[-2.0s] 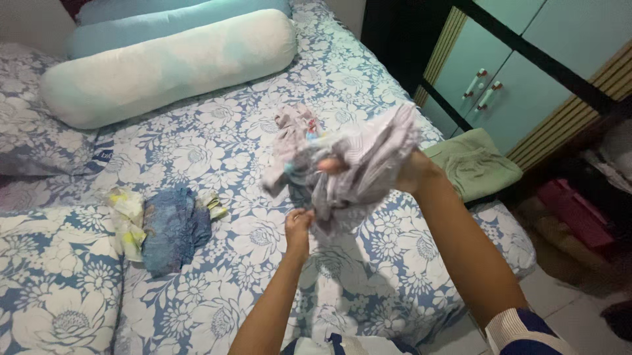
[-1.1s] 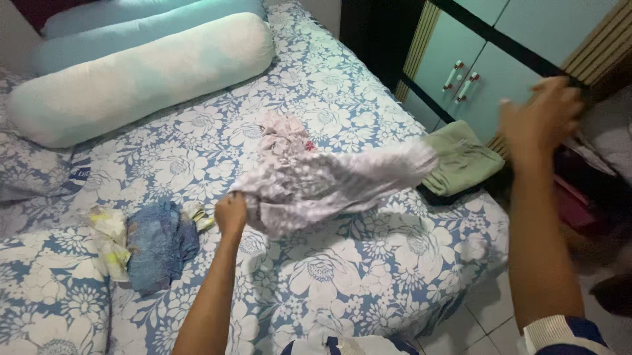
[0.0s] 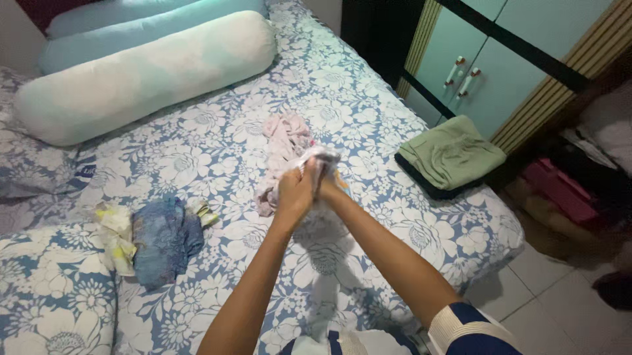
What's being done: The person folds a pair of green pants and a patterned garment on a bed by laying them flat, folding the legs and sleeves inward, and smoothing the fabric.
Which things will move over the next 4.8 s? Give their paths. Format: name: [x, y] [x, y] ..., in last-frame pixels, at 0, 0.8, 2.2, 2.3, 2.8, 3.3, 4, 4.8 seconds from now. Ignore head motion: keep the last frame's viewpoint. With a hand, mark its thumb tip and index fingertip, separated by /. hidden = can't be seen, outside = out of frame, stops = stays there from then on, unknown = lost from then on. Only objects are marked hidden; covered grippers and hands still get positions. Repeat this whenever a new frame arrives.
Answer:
floral patterned dress: [301, 158] [323, 170] [313, 190] [314, 196] [314, 201] [336, 217] [342, 223] [313, 193]
left hand: [313, 160]/[313, 179] [326, 154]/[330, 151] [302, 170]/[307, 176] [304, 181]/[309, 187] [321, 216]/[324, 217] [347, 267]/[343, 269] [345, 201]/[347, 205] [358, 203]/[355, 155]
right hand: [296, 178]/[299, 168] [320, 175]/[371, 126] [345, 233]/[332, 223] [334, 235]/[323, 227] [338, 223]/[329, 214] [381, 197]/[368, 186] [414, 231]/[395, 224] [398, 221]/[420, 187]

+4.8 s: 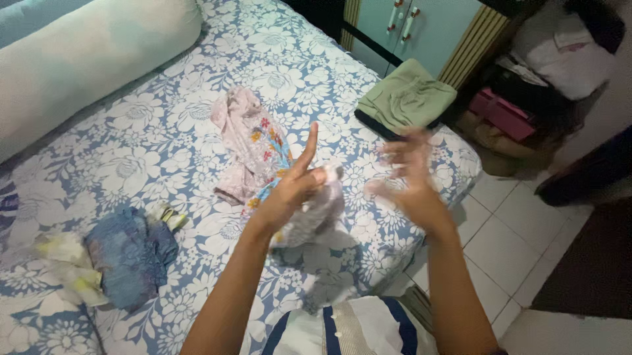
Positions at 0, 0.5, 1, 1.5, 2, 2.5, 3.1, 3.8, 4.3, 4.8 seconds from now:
floral patterned dress: [276, 177] [300, 189] [332, 192] [315, 200] [338, 130] [331, 187] [319, 193] [334, 188] [319, 201] [309, 182]
left hand: [326, 177]/[311, 125] [344, 202]/[347, 194] [300, 170]/[299, 179] [328, 231]/[353, 178] [273, 111]/[294, 109] [232, 214]/[217, 213] [382, 212]/[375, 190] [318, 205]/[307, 174] [241, 194]/[240, 194] [181, 155]/[196, 147]
right hand: [370, 185]/[384, 145] [395, 179]/[394, 176] [439, 190]/[434, 165] [390, 152]/[388, 144] [494, 7]/[482, 20] [519, 66]/[509, 74] [442, 130]/[433, 142] [431, 113]/[432, 103] [401, 146]/[395, 147] [380, 126]/[373, 124]

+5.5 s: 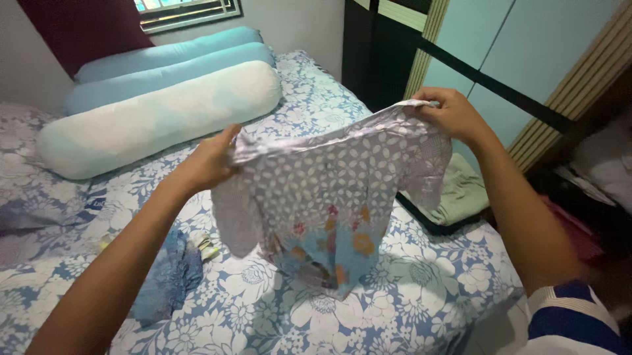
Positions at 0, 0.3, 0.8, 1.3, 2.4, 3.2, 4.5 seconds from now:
floral patterned dress: [328, 202] [332, 206] [326, 194] [318, 200] [329, 232] [395, 19] [282, 239]
left hand: [245, 170]/[242, 130] [236, 160]/[242, 154] [213, 112]/[222, 120] [228, 145]/[225, 140] [257, 160]/[266, 156] outside [124, 296]/[134, 283]
right hand: [414, 108]/[410, 109] [417, 112]/[415, 112] [428, 98]/[424, 104] [407, 130]/[406, 131] [428, 170]/[419, 160] outside outside

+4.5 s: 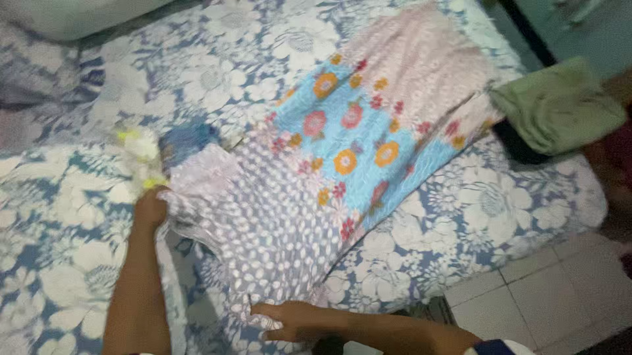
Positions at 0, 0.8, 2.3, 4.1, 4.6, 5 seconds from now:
floral patterned dress: [341, 158] [341, 139] [339, 146] [265, 175] [314, 128] [331, 144]
bunch of blue and yellow-white clothes: [176, 153] [186, 145] [231, 87] stops
left hand: [162, 199]/[170, 185] [184, 166]/[182, 174] [261, 265]/[227, 294] [279, 301]/[276, 307] [276, 303]/[266, 319] [300, 241]/[284, 247]
right hand: [269, 336]/[254, 309] [219, 147]/[247, 141] [402, 164]/[421, 154] [145, 226]/[135, 226] [301, 139]/[291, 125] [457, 118]/[460, 119]

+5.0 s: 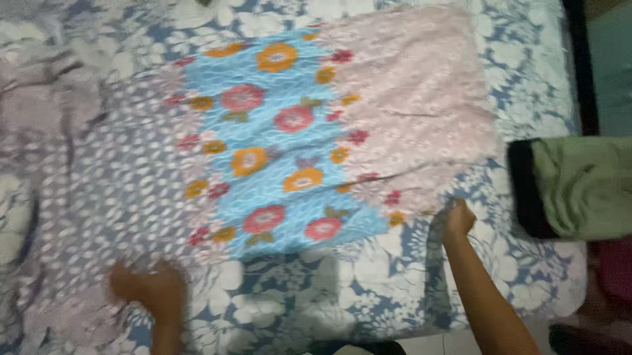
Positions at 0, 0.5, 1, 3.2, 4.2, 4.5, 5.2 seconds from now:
floral patterned dress: [272, 148] [261, 168] [280, 178] [326, 191] [287, 163] [294, 150] [286, 140]
left hand: [163, 262]/[131, 266] [395, 239]/[400, 224] [431, 318]/[440, 314] unknown
right hand: [449, 182]/[452, 183] [451, 181]/[444, 182] [438, 250]/[449, 247] [439, 306]/[450, 313] [383, 36]/[400, 15] [352, 13]/[358, 3] [318, 76]/[321, 53]

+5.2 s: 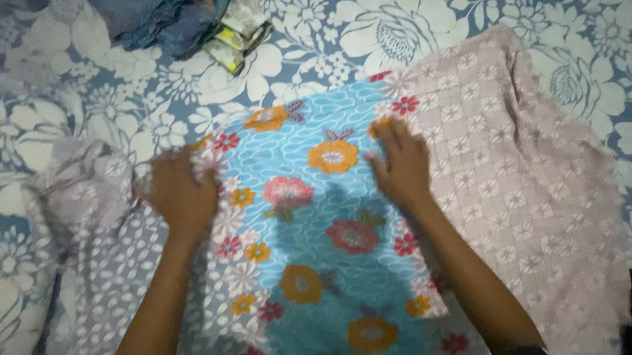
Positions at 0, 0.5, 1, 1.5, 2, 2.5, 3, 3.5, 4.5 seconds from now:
floral patterned dress: [321, 227] [317, 217] [317, 217] [317, 217] [317, 217] [326, 239] [301, 202] [312, 199] [318, 181]
left hand: [194, 164]/[170, 152] [187, 158]/[149, 133] [268, 171]/[239, 132] [296, 318]/[296, 288] [214, 317]/[203, 285] [94, 337]/[80, 304] outside/[10, 254] [21, 193]/[32, 207] [100, 209]/[109, 212]
right hand: [382, 150]/[394, 121] [448, 125]/[466, 103] [489, 178]/[520, 161] [391, 279]/[413, 258] outside outside [544, 314]/[540, 315] [550, 245]/[547, 254] [493, 334]/[475, 331]

